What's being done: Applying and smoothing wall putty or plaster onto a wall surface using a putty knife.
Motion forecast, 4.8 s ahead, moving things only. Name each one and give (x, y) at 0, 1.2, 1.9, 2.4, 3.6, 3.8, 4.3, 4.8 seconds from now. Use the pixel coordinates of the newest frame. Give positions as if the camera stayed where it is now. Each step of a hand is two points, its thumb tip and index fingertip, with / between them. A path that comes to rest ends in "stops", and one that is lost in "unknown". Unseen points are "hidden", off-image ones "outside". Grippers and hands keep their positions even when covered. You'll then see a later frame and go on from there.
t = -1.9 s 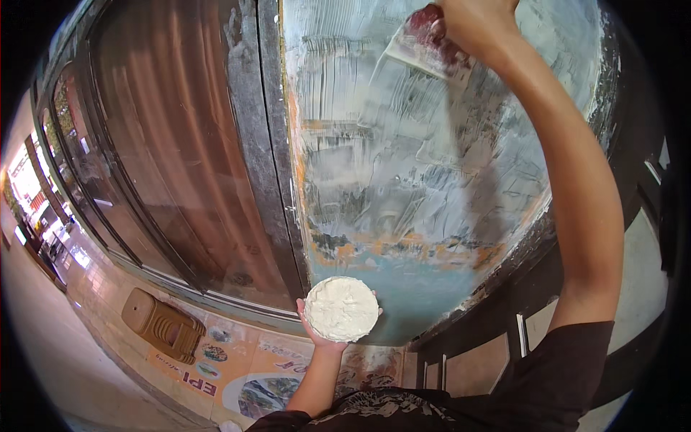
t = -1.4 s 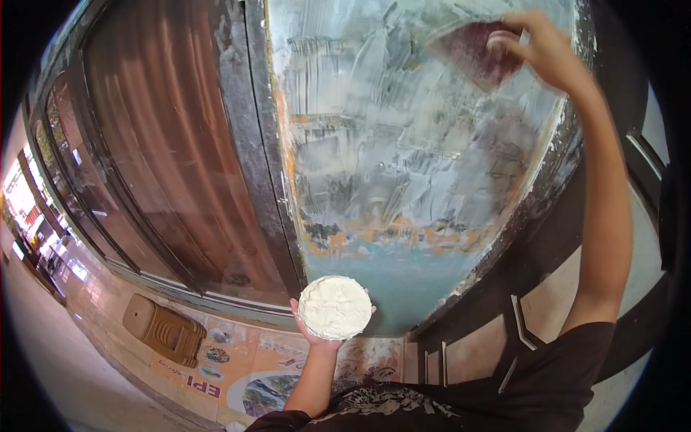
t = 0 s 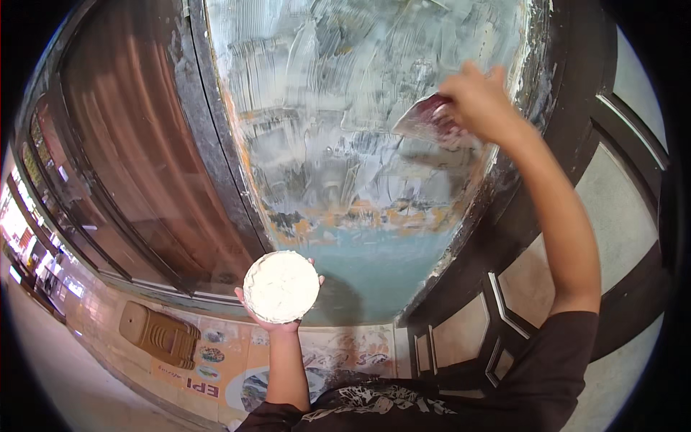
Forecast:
round tub of white putty: (281, 287) (268, 295) (267, 282) (266, 274) (275, 256) (272, 259) (271, 263) (275, 275)
red plastic putty knife: (434, 120) (375, 114) (371, 34) (367, 24) outside (359, 127) (387, 65) (424, 29)
left hand: (235, 289)/(273, 253) (223, 310)/(245, 264) unknown
right hand: (451, 109)/(445, 102) (390, 88)/(387, 88) (384, 22)/(375, 18) (386, 17)/(370, 10) outside (386, 101)/(377, 97) (410, 54)/(402, 51) (432, 25)/(423, 20)

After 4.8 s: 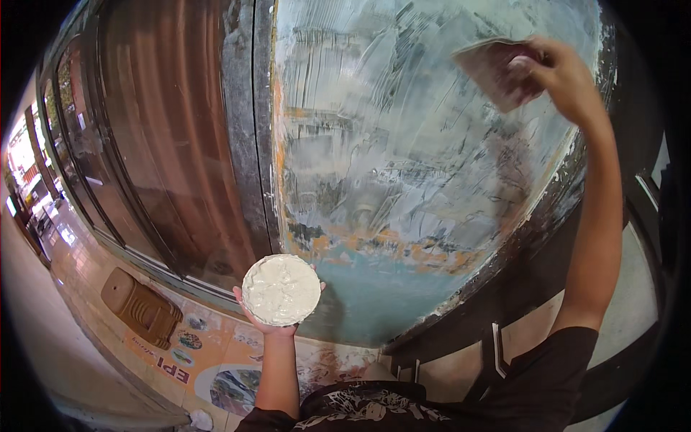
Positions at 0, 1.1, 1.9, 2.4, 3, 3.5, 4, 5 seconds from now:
round tub of white putty: (281, 289) (275, 303) (276, 297) (293, 290) (303, 292) (312, 284) (305, 290) (303, 293)
red plastic putty knife: (499, 71) outside (359, 77) (500, 18) (527, 23) (544, 44) (470, 123) (520, 69)
left hand: (233, 290)/(270, 257) (227, 300)/(264, 267) (230, 297)/(265, 264) (241, 291)/(278, 260) (257, 286)/(297, 259) (264, 275)/(305, 251) (259, 281)/(301, 256) (259, 285)/(300, 259)
right hand: (508, 69)/(499, 61) outside (388, 46)/(380, 41) (493, 4)/outside (529, 13)/(522, 11) (543, 33)/(541, 31) (493, 112)/(486, 104) (550, 68)/(541, 58)

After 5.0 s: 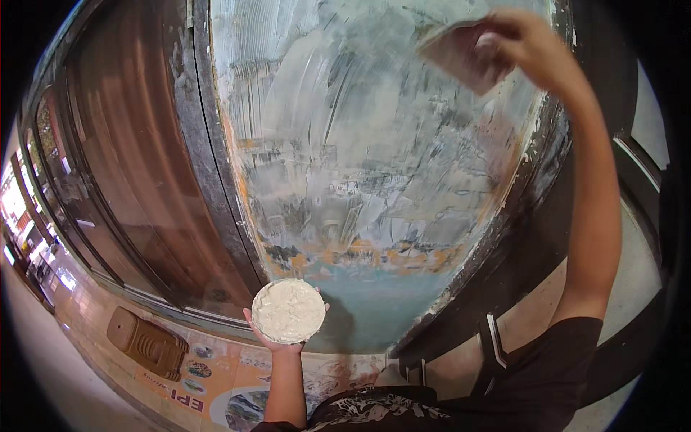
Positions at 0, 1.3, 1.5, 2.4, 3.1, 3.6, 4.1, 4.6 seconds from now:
round tub of white putty: (288, 311) (305, 333) (308, 333) (308, 329) (319, 325) (315, 328) (319, 324) (334, 304)
red plastic putty knife: (469, 54) (320, 334) (316, 340) (340, 309) (318, 323) (321, 332) (331, 318) (362, 256)
left hand: (246, 308)/(281, 279) (257, 326)/(291, 300) (261, 326)/(297, 300) (260, 322)/(295, 297) (270, 315)/(308, 292) (269, 319)/(303, 298) (270, 315)/(307, 292) (281, 291)/(325, 264)
right hand: (501, 46)/(490, 37) (350, 350)/(332, 347) (349, 352)/(330, 351) (360, 310)/(345, 308) (357, 323)/(330, 323) (347, 338)/(325, 336) (364, 310)/(340, 313) (386, 256)/(370, 242)

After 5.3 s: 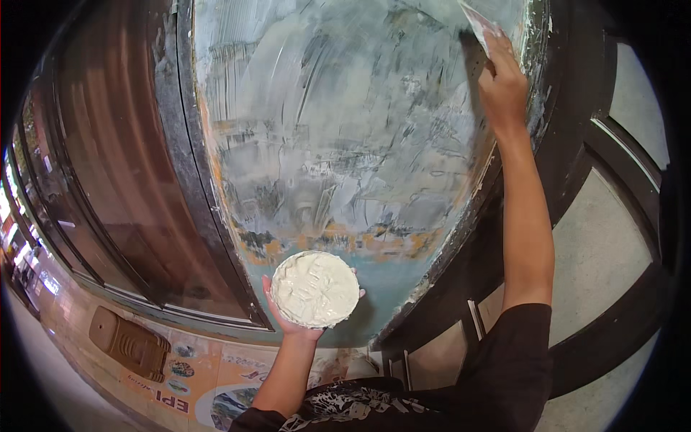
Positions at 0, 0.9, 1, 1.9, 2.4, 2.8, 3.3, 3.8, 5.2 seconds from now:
round tub of white putty: (314, 289) (307, 291) (306, 291) (304, 291) (289, 297) (293, 295) (304, 297) (308, 310) (247, 287)
red plastic putty knife: (483, 27) (478, 30) (458, 57) (495, 27) (480, 47) (487, 29) (457, 97) (493, 16) (461, 113)
right hand: (493, 57)/(489, 29) (481, 63)/(475, 31) (458, 89)/(452, 58) (500, 64)/(489, 31) (491, 94)/(483, 53) (485, 55)/(476, 26) (452, 130)/(445, 98) (491, 44)/(478, 12) (454, 138)/(452, 113)

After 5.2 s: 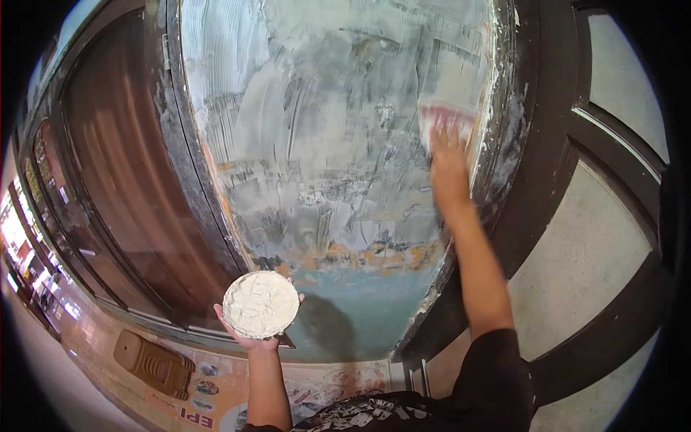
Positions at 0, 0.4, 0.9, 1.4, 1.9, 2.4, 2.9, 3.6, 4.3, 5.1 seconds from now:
round tub of white putty: (260, 305) (258, 290) (229, 280) (242, 288) (250, 293) (234, 293) (237, 290) (240, 288) (229, 297) (238, 298)
red plastic putty knife: (446, 126) (457, 51) (415, 164) (429, 162) (458, 74) (440, 109) (402, 214) (421, 238) (401, 178) (434, 174)
left hand: (216, 305)/(249, 273) (210, 290)/(239, 261) (188, 280)/(215, 250) (198, 289)/(226, 258) (204, 298)/(230, 266) (193, 297)/(217, 269) (194, 293)/(218, 265) (196, 290)/(222, 264) (188, 302)/(210, 273) (197, 298)/(222, 273)
right hand: (442, 152)/(436, 127) (462, 92)/(452, 59) (424, 188)/(414, 161) (426, 186)/(420, 161) (456, 108)/(447, 83) (450, 146)/(441, 115) (404, 235)/(394, 212) (420, 255)/(414, 234) (399, 208)/(391, 184) (430, 202)/(424, 180)

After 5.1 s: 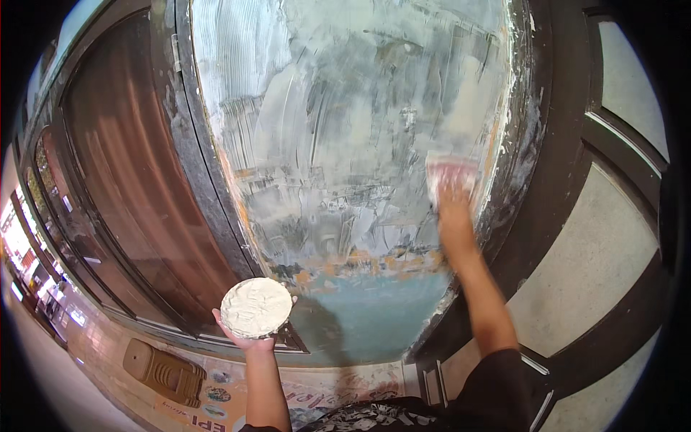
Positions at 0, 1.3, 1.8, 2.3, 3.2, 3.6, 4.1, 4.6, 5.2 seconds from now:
round tub of white putty: (256, 308) hidden (323, 348) (325, 347) (321, 349) (314, 345) (314, 344) (305, 343) (300, 341)
red plastic putty knife: (451, 177) (343, 292) (347, 290) (343, 301) (344, 310) (374, 271) (336, 340) (325, 342) (313, 340)
right hand: (448, 205)/(441, 183) (363, 294)/(348, 279) (366, 293)/(352, 282) (362, 300)/(346, 292) (369, 311)/(347, 303) (390, 276)/(382, 264) (370, 336)/(349, 337) (354, 357)/(330, 353) (341, 353)/(317, 351)

